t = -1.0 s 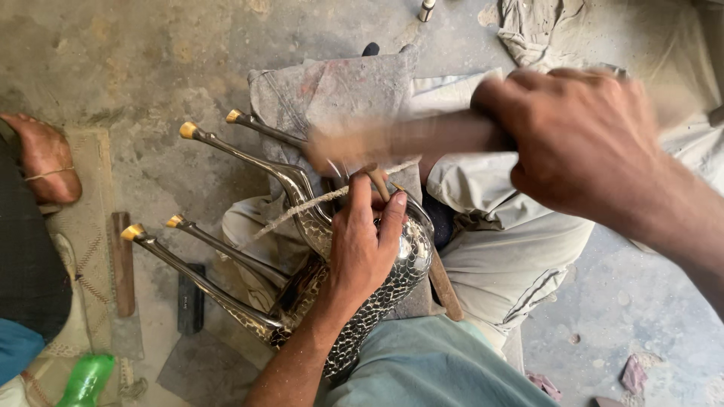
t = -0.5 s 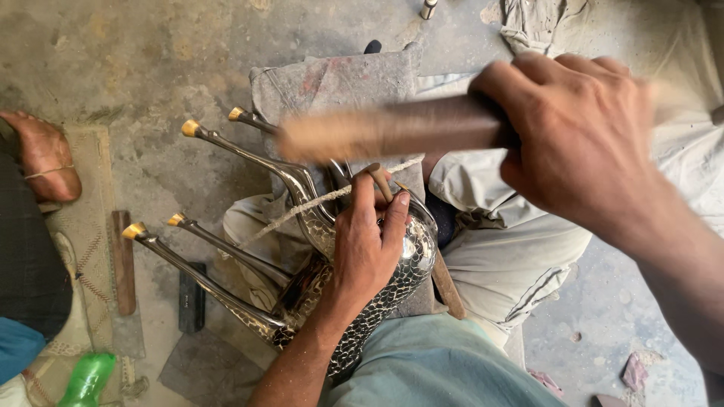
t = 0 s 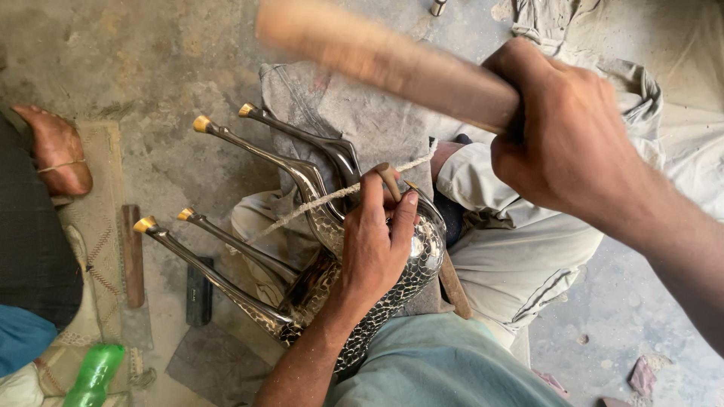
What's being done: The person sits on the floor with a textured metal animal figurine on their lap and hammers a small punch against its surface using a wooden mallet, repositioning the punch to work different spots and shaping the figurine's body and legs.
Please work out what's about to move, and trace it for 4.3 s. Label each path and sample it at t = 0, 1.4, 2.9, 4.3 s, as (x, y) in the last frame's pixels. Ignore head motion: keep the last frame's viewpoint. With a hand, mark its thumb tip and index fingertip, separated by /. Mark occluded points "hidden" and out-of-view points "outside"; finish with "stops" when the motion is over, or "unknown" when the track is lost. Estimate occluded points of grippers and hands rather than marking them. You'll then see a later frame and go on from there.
wooden mallet stick: (441, 81) (502, 129) (454, 105) (474, 117)
small punch: (389, 182) (392, 194) (380, 188) (399, 207)
left hand: (413, 196)/(399, 178) (415, 201)/(403, 187) (408, 194)/(391, 187) (416, 219)/(405, 206)
right hand: (525, 123)/(500, 94) (514, 123)/(494, 93) (512, 139)/(495, 70) (545, 152)/(514, 132)

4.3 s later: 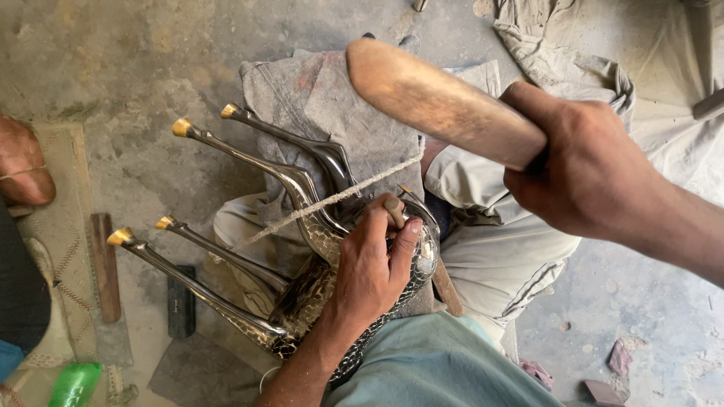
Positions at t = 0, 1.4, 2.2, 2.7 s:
wooden mallet stick: (469, 119) (417, 139) (426, 111) (421, 149)
small punch: (396, 213) (376, 227) stops
left hand: (414, 225)/(402, 211) (402, 234)/(385, 218) stops
right hand: (541, 154)/(510, 134) (472, 170)/(451, 133) (507, 160)/(470, 143) (516, 159)/(485, 145)

